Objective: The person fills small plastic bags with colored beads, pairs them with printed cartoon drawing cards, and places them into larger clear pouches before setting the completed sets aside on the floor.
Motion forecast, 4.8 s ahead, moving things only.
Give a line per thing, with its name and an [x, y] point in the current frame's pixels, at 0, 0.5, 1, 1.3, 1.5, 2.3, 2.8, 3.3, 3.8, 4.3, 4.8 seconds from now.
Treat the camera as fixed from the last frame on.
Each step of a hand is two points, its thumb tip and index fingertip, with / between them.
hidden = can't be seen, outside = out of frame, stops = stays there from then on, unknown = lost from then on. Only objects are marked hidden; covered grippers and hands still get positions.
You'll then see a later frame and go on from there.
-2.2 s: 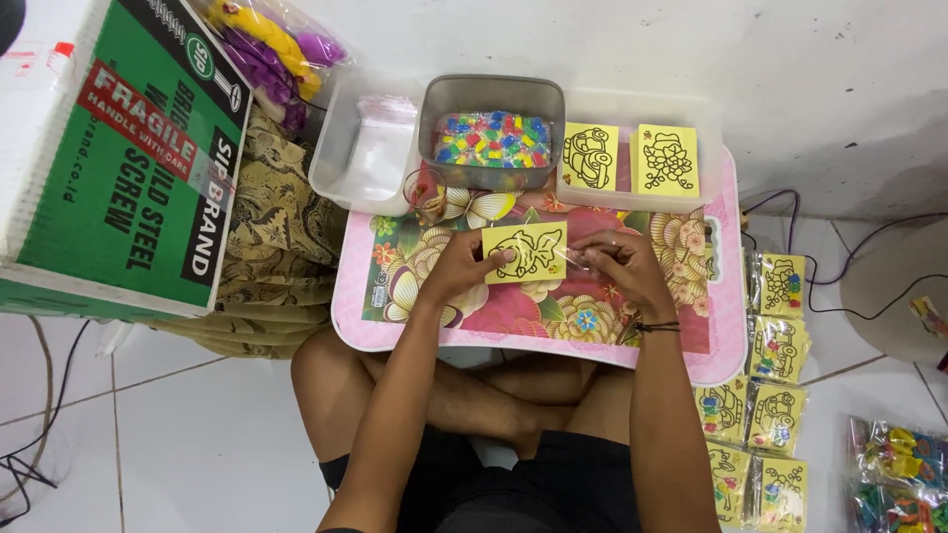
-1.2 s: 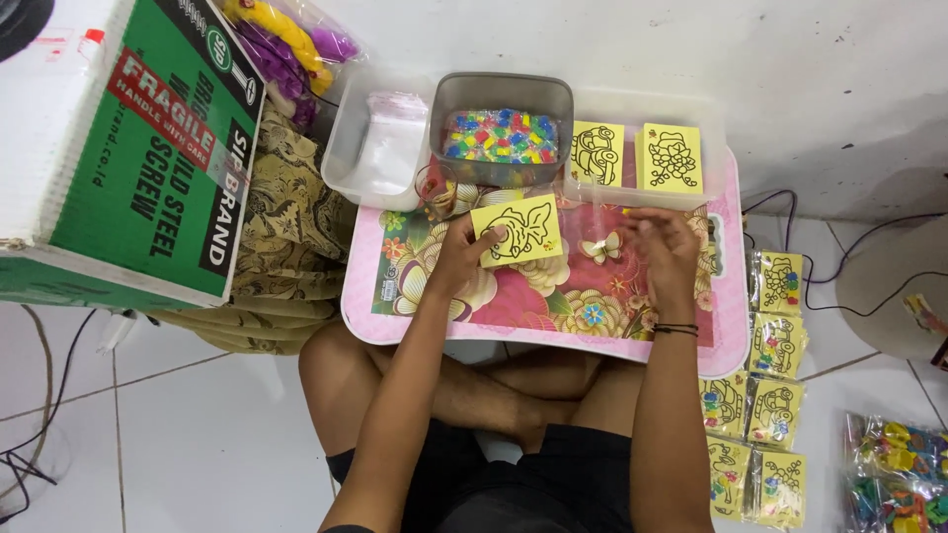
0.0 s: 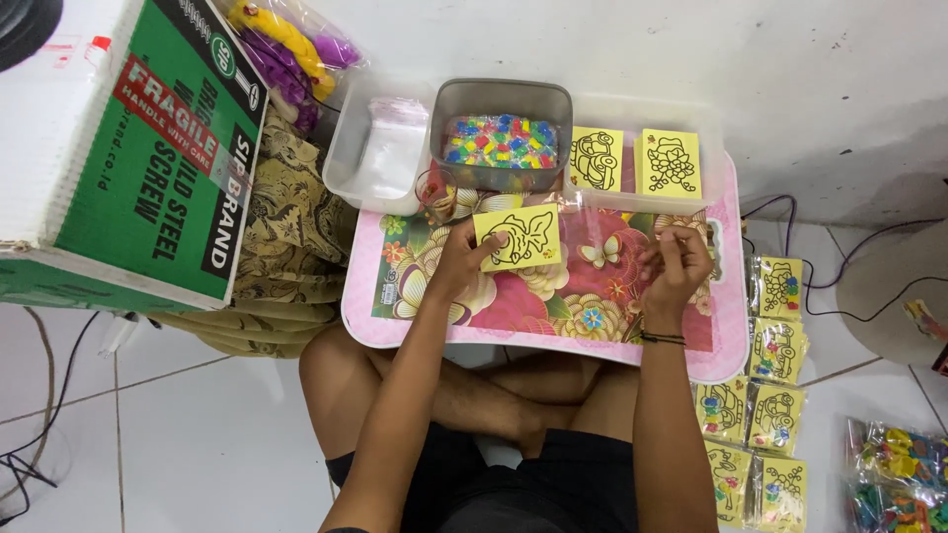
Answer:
yellow fish drawing card: [517, 237] [517, 237] [520, 234] [513, 241] [516, 258] [517, 254] [522, 239] [524, 240] [523, 246] [521, 235] [520, 233]
right hand: [673, 231]/[664, 231] [599, 229]/[594, 213] [619, 211]/[620, 211] [505, 187]/[493, 167] [454, 216]/[446, 204] [450, 210]/[446, 210] [526, 167]/[526, 163] [619, 234]/[624, 229] [557, 269]/[561, 250] [622, 214]/[562, 215] [572, 251]/[555, 228]

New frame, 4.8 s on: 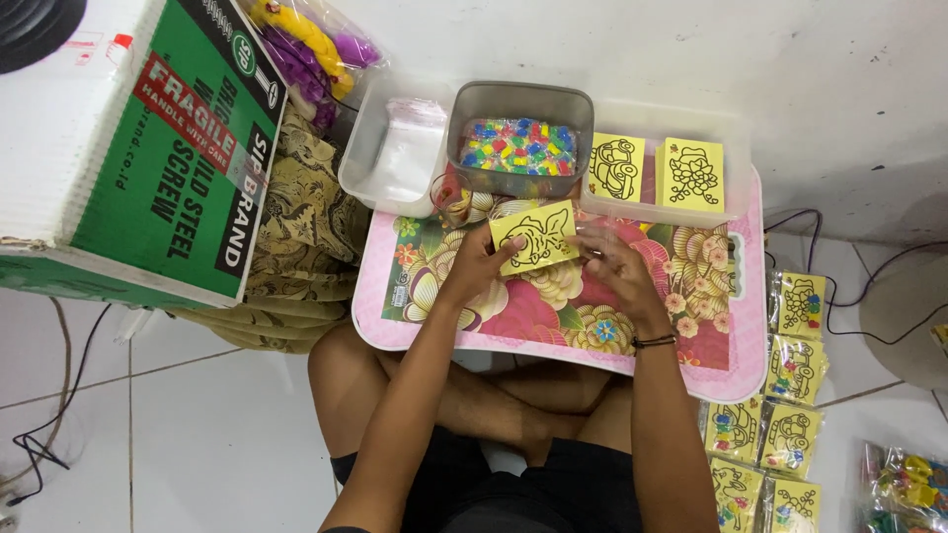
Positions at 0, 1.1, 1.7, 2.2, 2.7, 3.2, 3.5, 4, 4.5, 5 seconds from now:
yellow fish drawing card: [535, 238] [538, 240] [539, 240] [539, 247] [539, 245] [535, 246] [531, 251] [534, 255] [535, 259] [532, 269]
clear plastic pouch: [592, 235] [601, 233] [605, 230] [588, 248] [585, 246] [603, 246] [600, 249] [592, 252] [581, 258] [560, 272]
small bag of colored beads: hidden hidden hidden hidden [502, 140] [615, 179] [634, 248] [564, 245] [550, 251] [536, 257]
left hand: [522, 243]/[519, 239] [525, 246]/[523, 243] [524, 244]/[520, 245] [526, 247]/[519, 249] [526, 246]/[520, 248] [521, 246]/[516, 248] [519, 249]/[514, 248] [521, 254]/[521, 249] [520, 258]/[518, 254] [524, 269]/[526, 262]
right hand: [588, 260]/[572, 235] [590, 246]/[583, 242] [668, 220]/[651, 220] [518, 145]/[504, 139] [510, 144]/[510, 141] [630, 173]/[639, 165] [657, 252]/[662, 238] [582, 240]/[592, 234] [558, 253]/[588, 209] [550, 259]/[560, 254]

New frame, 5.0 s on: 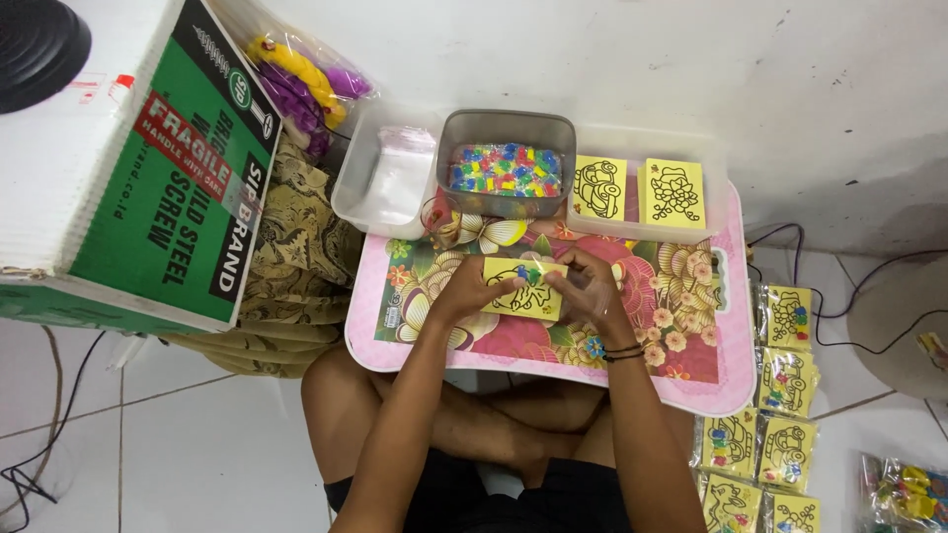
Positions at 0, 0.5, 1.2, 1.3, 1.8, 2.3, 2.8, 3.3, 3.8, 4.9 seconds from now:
yellow fish drawing card: [524, 287] [528, 289] [525, 291] [525, 289] [524, 289] [525, 256] [550, 288] [541, 290] [546, 285] [550, 273]
clear plastic pouch: [551, 289] [552, 292] [546, 294] [546, 292] [545, 292] [533, 258] [551, 280] [542, 284] [546, 284] [550, 273]
small bag of colored beads: [527, 275] [516, 277] [511, 272] [513, 266] [511, 268] [500, 246] [551, 304] [540, 306] [549, 300] [554, 289]
left hand: [516, 287]/[518, 280] [516, 286]/[516, 285] [513, 281]/[512, 291] [516, 279]/[513, 289] [508, 274]/[508, 291] [500, 256]/[505, 264] [515, 267]/[519, 235] [509, 260]/[505, 221] [514, 259]/[517, 250] [513, 259]/[511, 234]
right hand: [541, 277]/[551, 272] [546, 278]/[557, 285] [542, 280]/[543, 277] [544, 278]/[544, 276] [542, 279]/[548, 283] [602, 300]/[568, 276] [574, 260]/[574, 260] [563, 262]/[567, 236] [568, 255]/[569, 261] [575, 253]/[567, 247]

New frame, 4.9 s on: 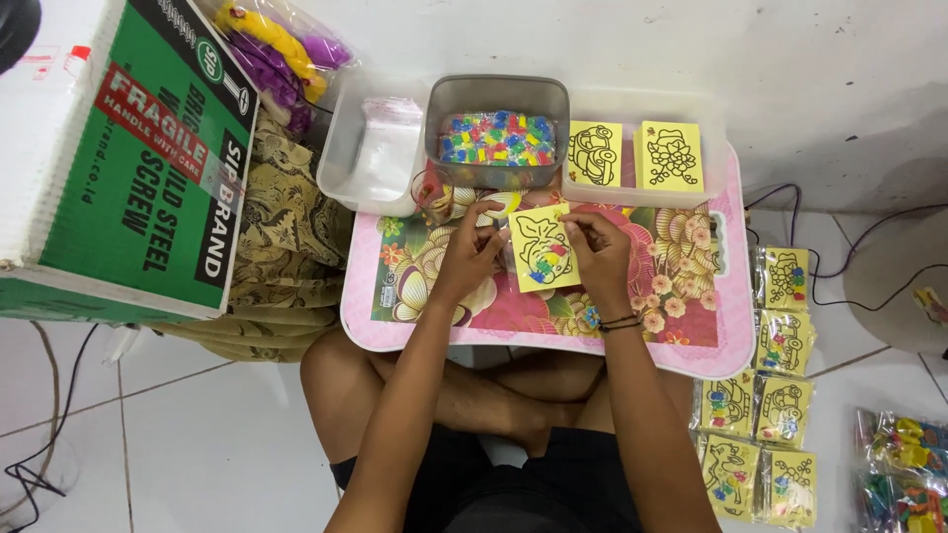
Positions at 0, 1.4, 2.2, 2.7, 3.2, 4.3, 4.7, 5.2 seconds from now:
yellow fish drawing card: [544, 247] [673, 272] [809, 394] [781, 467] [780, 461] [792, 474] stops
clear plastic pouch: [544, 247] [673, 272] [809, 394] [781, 467] [780, 461] [792, 474] stops
small bag of colored beads: [548, 264] [670, 292] [798, 411] [777, 488] hidden [804, 488] hidden hidden
left hand: [506, 234]/[503, 208] [503, 233]/[511, 229] [506, 231]/[513, 231] [508, 236]/[516, 235] [510, 237]/[518, 236] [512, 234]/[520, 233] [513, 233]/[524, 230] [503, 242]/[513, 231]
right hand: [568, 226]/[561, 220] [689, 265]/[692, 249] [833, 393]/[841, 378] [795, 471]/[800, 463] [769, 463]/[789, 456] [841, 438]/[870, 425] [782, 279]/[813, 255] [482, 146]/[465, 119]

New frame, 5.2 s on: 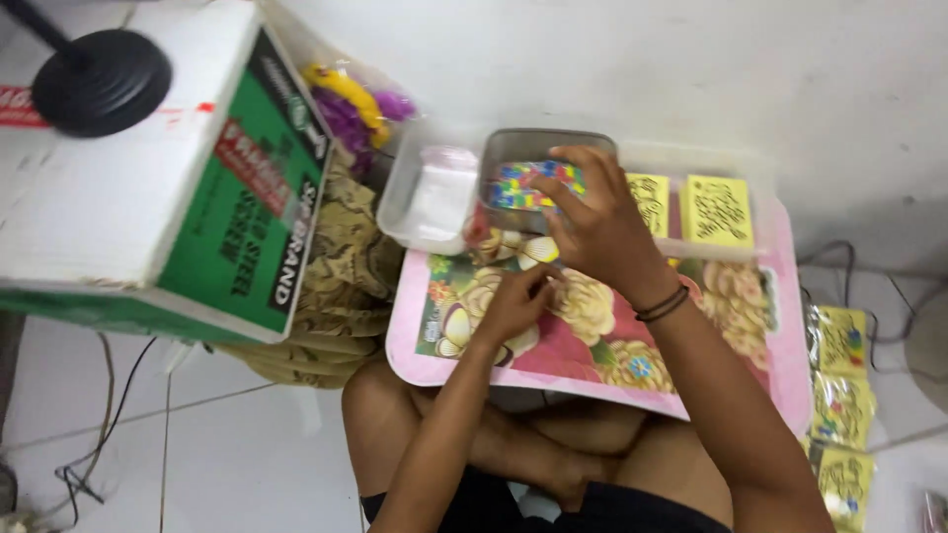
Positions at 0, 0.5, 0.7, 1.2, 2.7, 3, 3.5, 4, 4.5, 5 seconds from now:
clear plastic pouch: hidden hidden hidden [426, 201] [596, 276] [598, 275] [589, 280] [586, 290] [590, 292] [597, 293]
left hand: [551, 291]/[562, 282] [552, 295]/[554, 270] [550, 293]/[552, 269] [553, 293]/[557, 275] [578, 288]/[586, 286] [578, 284]/[582, 284] [583, 285]/[581, 277] [576, 282]/[586, 276] [579, 283]/[580, 282] [580, 283]/[575, 282]
right hand: [544, 206]/[531, 182] [427, 236]/[430, 226] [432, 229]/[431, 230] [413, 218]/[413, 218] [616, 272]/[620, 275] [614, 272]/[622, 273] [619, 278]/[625, 252] [601, 285]/[606, 273] [615, 269]/[614, 272] [652, 255]/[648, 255]

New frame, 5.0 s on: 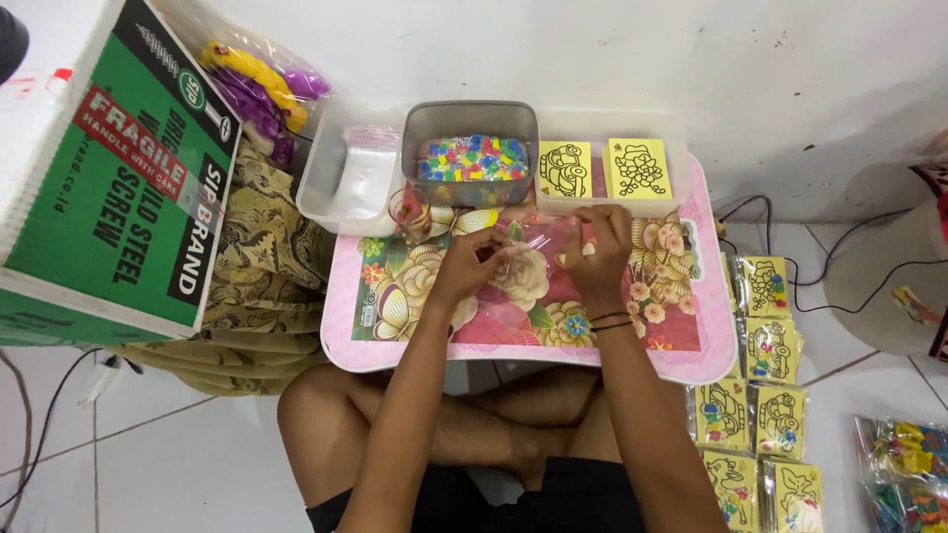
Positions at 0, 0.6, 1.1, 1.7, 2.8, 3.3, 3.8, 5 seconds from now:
clear plastic pouch: [530, 261] [519, 266] [514, 264] [512, 264] [556, 251] [541, 259] [528, 278] [506, 285]
yellow car drawing card: [564, 169] [563, 167] [564, 156] [603, 158] [563, 256] [564, 255] [562, 256] [591, 218]
left hand: [513, 253]/[509, 252] [513, 254]/[511, 254] [513, 253]/[511, 254] [510, 249]/[508, 253] [533, 260]/[536, 258] [542, 258]/[529, 224] [521, 270]/[523, 268] [509, 261]/[508, 264]
right hand: [577, 217]/[572, 217] [571, 182]/[596, 177] [571, 168]/[597, 141] [609, 170]/[641, 141] [598, 239]/[571, 253] [561, 252]/[561, 250] [555, 258]/[555, 251] [600, 222]/[646, 201]

